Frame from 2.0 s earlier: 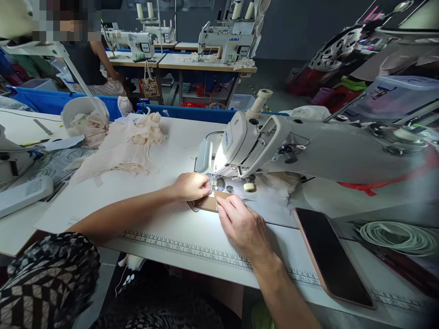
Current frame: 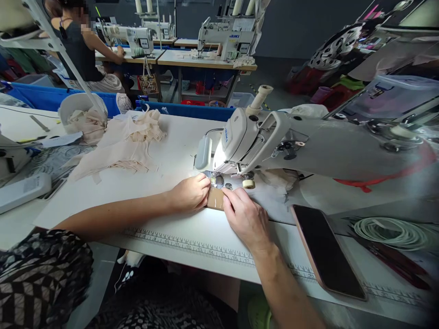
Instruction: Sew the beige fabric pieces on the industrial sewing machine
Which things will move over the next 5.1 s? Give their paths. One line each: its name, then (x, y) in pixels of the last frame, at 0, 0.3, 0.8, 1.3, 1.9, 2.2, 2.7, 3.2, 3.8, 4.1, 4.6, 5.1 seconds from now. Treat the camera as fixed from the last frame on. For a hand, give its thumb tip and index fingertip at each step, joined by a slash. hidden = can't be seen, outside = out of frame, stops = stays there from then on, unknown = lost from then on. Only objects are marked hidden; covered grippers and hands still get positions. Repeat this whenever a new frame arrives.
sheer beige fabric piece: (184, 203) (183, 201) (185, 200) (180, 200) (176, 215) (159, 200) (129, 192) stops
translucent white strip: (221, 186) (225, 184) (226, 182) (222, 184) (205, 190) (203, 195) (204, 197) stops
left hand: (209, 195)/(205, 193) (208, 196)/(204, 193) (208, 192)/(207, 191) (200, 179)/(202, 179) (196, 190)/(200, 190) (176, 177)/(179, 177) (147, 166)/(150, 165) (142, 162)/(151, 163) (95, 158)/(101, 160) (111, 162)/(116, 162) (135, 157)/(138, 158) (141, 128)/(144, 129)
right hand: (227, 196)/(220, 190) (231, 180)/(227, 190) (231, 179)/(228, 191) (234, 185)/(229, 188) (202, 192)/(206, 196) (207, 189)/(208, 194) (217, 194)/(223, 203) (221, 195)/(227, 205) stops

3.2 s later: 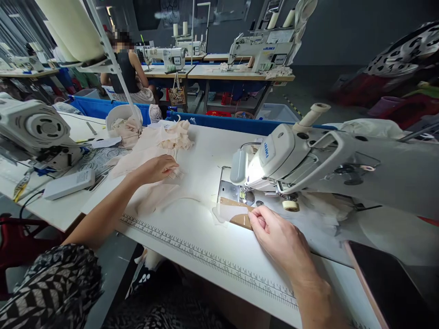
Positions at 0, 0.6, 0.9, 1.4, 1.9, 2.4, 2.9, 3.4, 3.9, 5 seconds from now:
sheer beige fabric piece: hidden hidden hidden hidden (162, 157) (137, 166) (167, 192) (199, 215) (201, 216) (203, 221)
translucent white strip: (232, 212) (234, 209) (234, 210) (235, 210) (234, 210) (234, 211) (233, 208) (239, 206) (242, 207) (242, 207)
left hand: (170, 168)/(177, 169) (133, 160)/(136, 163) (144, 165)/(148, 166) (164, 162)/(166, 163) (172, 136)/(174, 137) (160, 144)/(159, 151) (194, 180)/(191, 186) (232, 202)/(230, 204) (230, 201)/(229, 204) (233, 216)/(230, 216)
right hand: (251, 213)/(259, 226) (249, 216)/(257, 226) (250, 215)/(258, 226) (251, 214)/(261, 226) (252, 214)/(261, 226) (261, 214)/(257, 221) (247, 222)/(231, 212) (247, 224)/(230, 214) (256, 217)/(242, 214) (248, 220)/(237, 214)

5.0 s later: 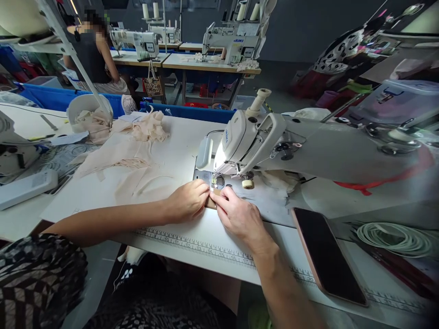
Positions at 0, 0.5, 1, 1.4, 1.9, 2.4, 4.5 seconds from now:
sheer beige fabric piece: (180, 208) (181, 206) (183, 203) (183, 203) (183, 200) hidden hidden
translucent white strip: (214, 191) (220, 186) (222, 186) (223, 185) (224, 184) (213, 186) hidden
left hand: (205, 200)/(204, 201) (207, 198)/(205, 197) (210, 197)/(204, 195) stops
right hand: (219, 202)/(210, 198) (231, 193)/(222, 185) (233, 194)/(224, 187) (231, 179)/(227, 193) (232, 177)/(232, 194) (224, 191)/(218, 192) (249, 227)/(239, 223)

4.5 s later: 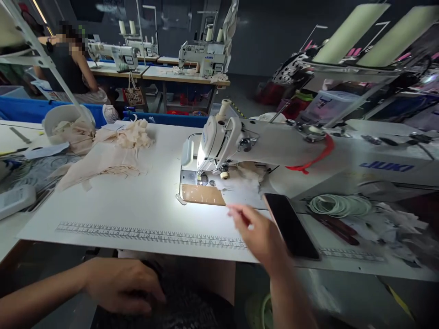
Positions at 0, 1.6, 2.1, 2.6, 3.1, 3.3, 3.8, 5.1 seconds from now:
sheer beige fabric piece: hidden hidden hidden hidden hidden (127, 171) (131, 177) (125, 179)
translucent white strip: (240, 192) (237, 190) (228, 192) (212, 184) (206, 180) (206, 181) (200, 188) (194, 188)
left hand: (148, 303)/(163, 302) (231, 179)/(230, 180) (210, 191)/(211, 193) (173, 180)/(173, 184) (141, 167)/(143, 171) (140, 167)/(142, 167) (141, 165)/(141, 164) (135, 174)/(130, 177)
right hand: (231, 213)/(224, 212) (243, 181)/(241, 183) (242, 185)/(236, 183) (242, 183)/(235, 180) (225, 186)/(217, 185) (225, 185)/(218, 185) (213, 193)/(206, 194) (201, 197)/(197, 189)

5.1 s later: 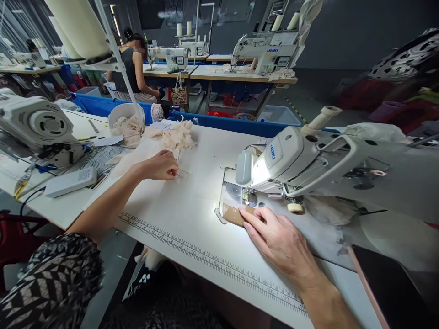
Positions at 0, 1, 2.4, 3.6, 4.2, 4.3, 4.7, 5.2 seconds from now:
sheer beige fabric piece: (163, 179) (207, 207) (209, 220) (211, 217) (210, 214) (210, 213) (206, 211) (203, 216)
translucent white strip: (237, 207) (243, 207) (248, 210) (257, 203) (259, 203) (259, 202) (256, 205) (237, 205)
left hand: (174, 176)/(168, 177) (233, 203)/(232, 204) (236, 215)/(235, 218) (238, 211)/(239, 206) (236, 209)/(241, 204) (236, 208)/(240, 204) (231, 194)/(230, 194) (228, 207)/(221, 212)
right hand: (247, 222)/(241, 209) (248, 220)/(241, 214) (248, 218)/(242, 213) (269, 207)/(261, 212) (271, 199)/(267, 211) (274, 198)/(267, 212) (270, 206)/(266, 216) (231, 210)/(240, 217)

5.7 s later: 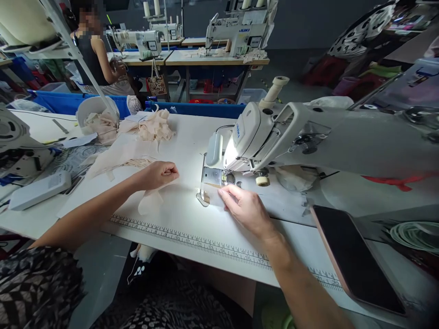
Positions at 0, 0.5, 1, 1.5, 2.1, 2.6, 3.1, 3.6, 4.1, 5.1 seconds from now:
sheer beige fabric piece: (152, 199) (149, 178) stops
sheer beige fabric piece: hidden (144, 168) (136, 166) (154, 187) (189, 199) (190, 197) (190, 198) (190, 211) (194, 204) (193, 203)
translucent white strip: (214, 191) (211, 185) (210, 186) (212, 191) (223, 190) (224, 190) (224, 190) (225, 190) (229, 185) (237, 183)
left hand: (179, 176)/(174, 180) (159, 160)/(163, 162) (151, 140)/(148, 145) (174, 172)/(169, 178) (216, 186)/(214, 189) (215, 187)/(214, 189) (216, 186)/(215, 189) (216, 205)/(216, 199) (219, 197)/(214, 194) (218, 196)/(217, 193)
right hand: (221, 190)/(223, 202) (231, 194)/(246, 208) (226, 196)/(212, 189) (227, 203)/(214, 198) (237, 205)/(219, 195) (240, 200)/(227, 195) (234, 200)/(223, 195) (233, 199)/(224, 196) (245, 195)/(230, 185) (246, 177)/(248, 195)

